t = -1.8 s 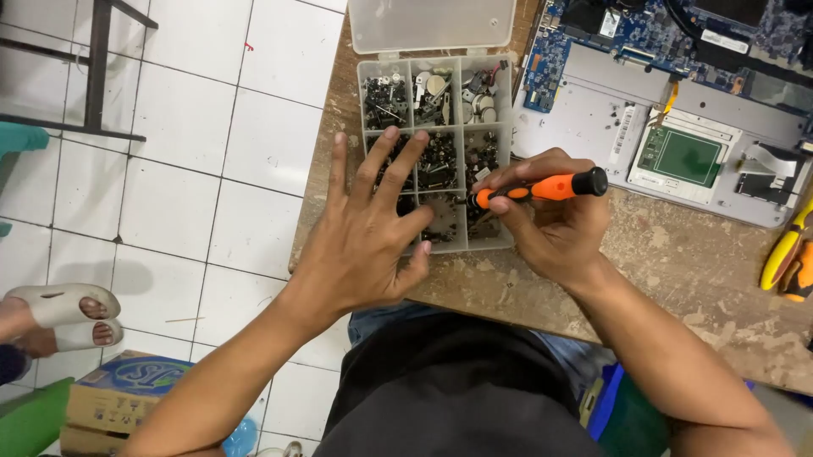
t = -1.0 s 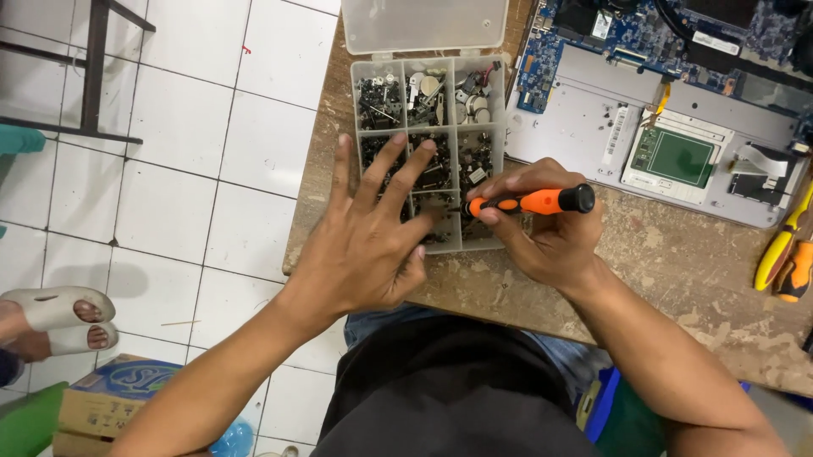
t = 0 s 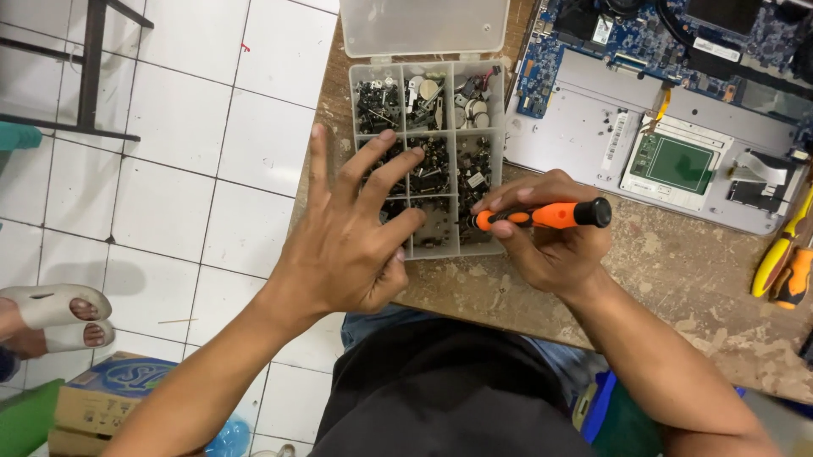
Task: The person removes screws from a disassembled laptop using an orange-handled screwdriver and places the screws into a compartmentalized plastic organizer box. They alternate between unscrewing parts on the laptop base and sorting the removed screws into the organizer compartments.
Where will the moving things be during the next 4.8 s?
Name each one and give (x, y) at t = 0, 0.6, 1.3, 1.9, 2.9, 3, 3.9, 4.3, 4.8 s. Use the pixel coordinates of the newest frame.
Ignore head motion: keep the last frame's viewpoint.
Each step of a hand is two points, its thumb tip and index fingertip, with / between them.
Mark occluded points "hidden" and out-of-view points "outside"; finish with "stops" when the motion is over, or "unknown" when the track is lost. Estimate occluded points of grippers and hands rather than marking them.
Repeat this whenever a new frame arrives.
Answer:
orange and black precision screwdriver: (537, 217) (535, 220) (526, 226) (502, 213) (536, 176) (535, 177) (535, 179) (536, 179) (540, 185)
left hand: (399, 251)/(414, 221) (409, 243)/(422, 213) (401, 240)/(411, 200) (384, 226)/(393, 209) (452, 232)/(448, 218) (451, 231)/(440, 219) (455, 226)/(445, 217) (442, 221)/(430, 221) (444, 224)/(434, 220)
right hand: (499, 220)/(522, 197) (497, 225)/(524, 201) (485, 231)/(512, 206) (460, 228)/(491, 195) (530, 181)/(543, 160) (529, 181)/(543, 158) (515, 187)/(535, 164) (516, 187)/(539, 164) (514, 195)/(539, 170)

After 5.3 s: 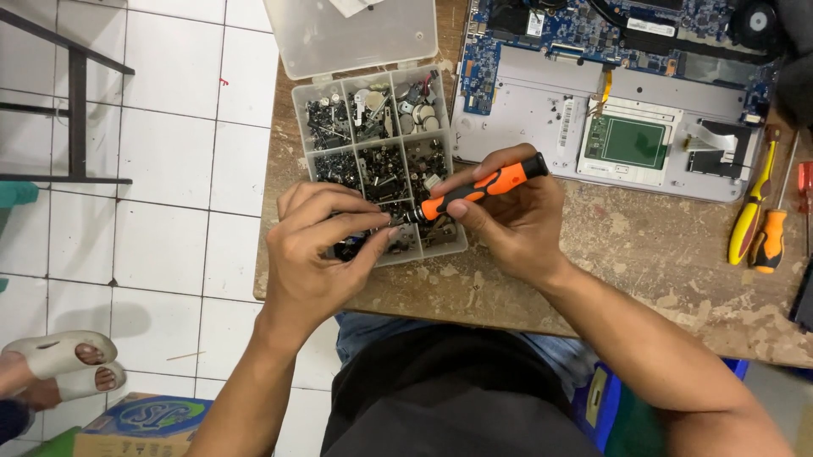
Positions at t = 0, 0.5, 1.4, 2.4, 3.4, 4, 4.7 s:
orange and black precision screwdriver: (481, 188) (486, 188) (482, 192) (497, 200) (646, 178) (797, 112) (755, 112)
opened laptop with blue motherboard: (620, 67) (620, 67) (620, 67) (620, 67) (620, 67) (653, 64) (669, 83)
left hand: (399, 227)/(388, 223) (400, 229)/(386, 224) (398, 239)/(391, 237) (404, 232)/(395, 230) (522, 212)/(519, 202) (617, 232)/(618, 190) (649, 226)/(641, 183)
right hand: (454, 203)/(475, 179) (458, 201)/(479, 176) (457, 206)/(480, 179) (471, 213)/(501, 184) (600, 194)/(655, 160) (725, 129)/outside (702, 128)/outside

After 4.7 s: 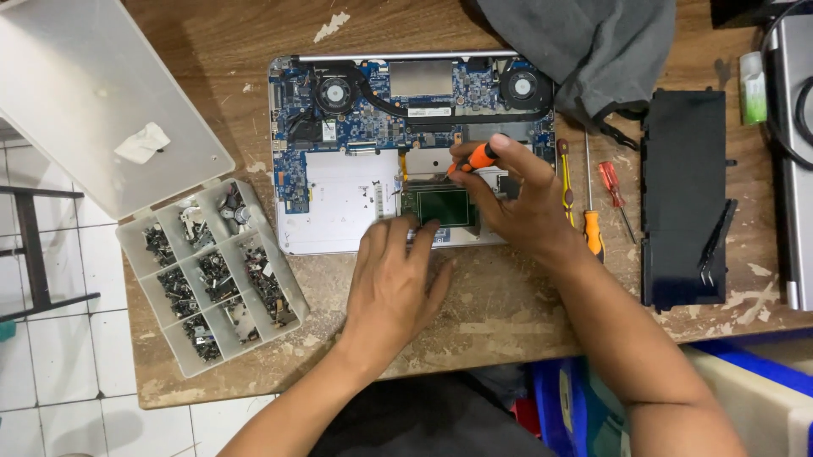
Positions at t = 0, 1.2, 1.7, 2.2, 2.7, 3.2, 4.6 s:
orange and black precision screwdriver: (474, 160) (457, 159) (448, 160) (452, 154) (459, 160) (453, 157) (449, 161)
left hand: (448, 264)/(431, 229) (480, 247)/(431, 189) (471, 243)/(433, 187) (469, 243)/(432, 187) (469, 244)/(433, 188) (471, 245)/(433, 187) (470, 251)/(433, 190)
right hand: (458, 175)/(498, 132) (448, 176)/(467, 141) (442, 176)/(449, 145) (442, 176)/(455, 138) (447, 177)/(462, 143) (442, 174)/(457, 139) (435, 174)/(450, 146)

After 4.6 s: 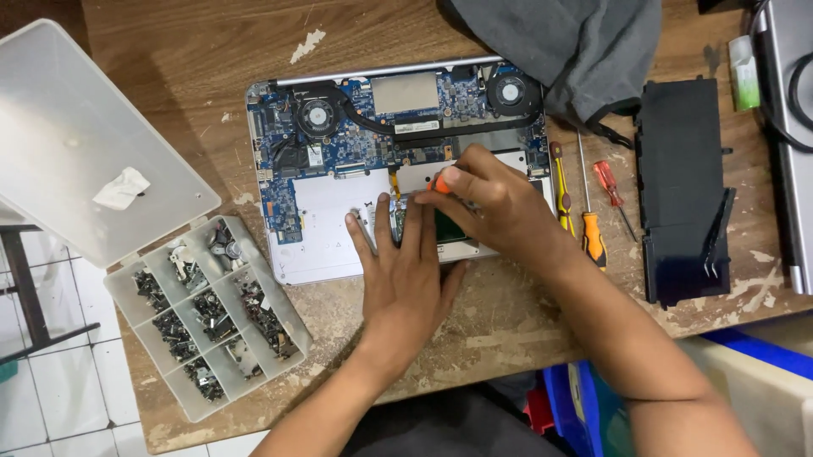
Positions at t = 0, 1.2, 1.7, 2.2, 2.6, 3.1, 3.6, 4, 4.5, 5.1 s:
orange and black precision screwdriver: (442, 183) (443, 184) (447, 179) (455, 173) (456, 173) (440, 181) (442, 182) (440, 176) (440, 176) (447, 176)
right hand: (428, 194)/(442, 170) (427, 196)/(443, 182) (431, 192)/(451, 167) (435, 188)/(467, 156) (436, 187)/(466, 155) (433, 195)/(435, 161) (440, 196)/(439, 161) (434, 192)/(436, 155) (434, 192)/(433, 156) (443, 194)/(451, 151)

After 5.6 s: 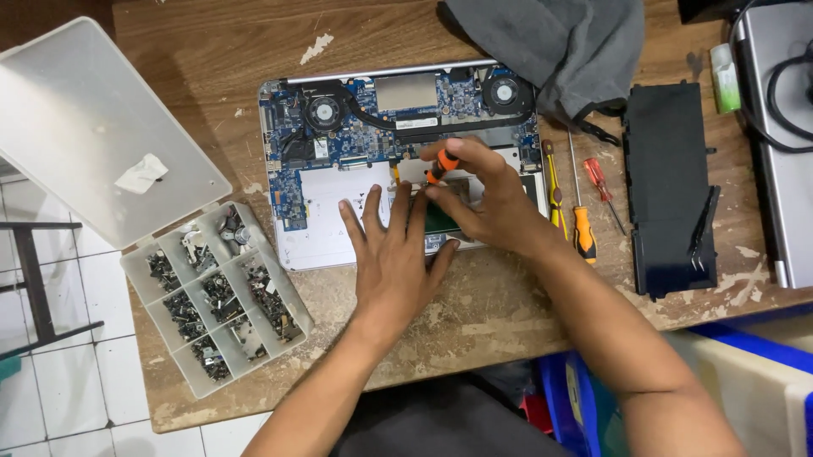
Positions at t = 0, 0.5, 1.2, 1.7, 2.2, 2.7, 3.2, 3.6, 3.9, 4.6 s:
orange and black precision screwdriver: (443, 163) (444, 163) (446, 165) (451, 161) (450, 159) (462, 179) (406, 221) (307, 288) (285, 298) (450, 238)
left hand: (455, 246)/(424, 196) (456, 245)/(424, 193) (449, 247)/(417, 190) (447, 247)/(414, 192) (445, 242)/(413, 192) (417, 228)/(413, 221) (280, 295)/(273, 299) (258, 320)/(247, 322) (249, 329)/(236, 328) (417, 317)/(398, 272)
right hand: (431, 189)/(447, 136) (435, 179)/(451, 138) (433, 185)/(458, 135) (446, 175)/(467, 133) (447, 178)/(468, 133) (446, 201)/(503, 134) (393, 244)/(446, 177) (299, 308)/(332, 256) (283, 311)/(309, 267) (436, 249)/(499, 216)

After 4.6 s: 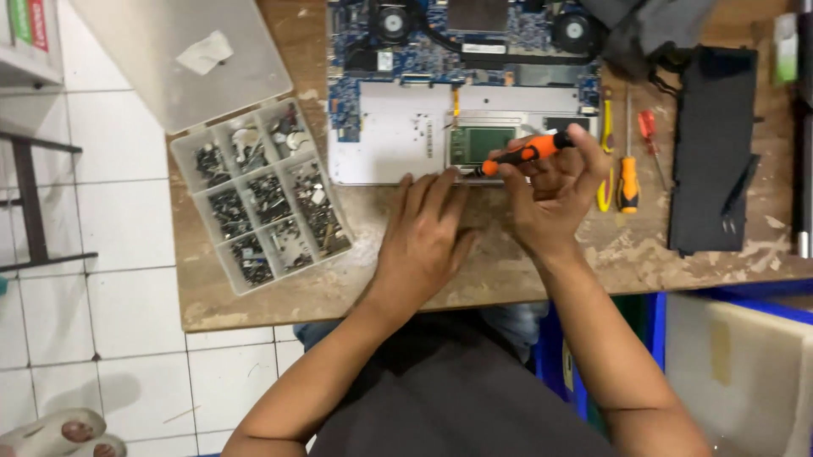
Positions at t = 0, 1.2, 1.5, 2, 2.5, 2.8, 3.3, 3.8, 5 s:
orange and black precision screwdriver: (523, 154) (524, 147) (518, 127) (516, 106) (522, 109) (521, 115) (519, 122) (506, 135) (514, 127)
left hand: (473, 237)/(464, 187) (452, 185)/(472, 182) (461, 174)/(477, 173) (466, 162)/(478, 160) (471, 161)/(478, 150) (472, 162)/(477, 154) (469, 164)/(475, 159) stops
right hand: (504, 167)/(583, 129) (504, 159)/(559, 118) (496, 146)/(534, 96) (497, 130)/(532, 69) (498, 133)/(539, 77) (497, 135)/(538, 82) (498, 138)/(537, 94) (491, 150)/(521, 118) (506, 146)/(519, 98)

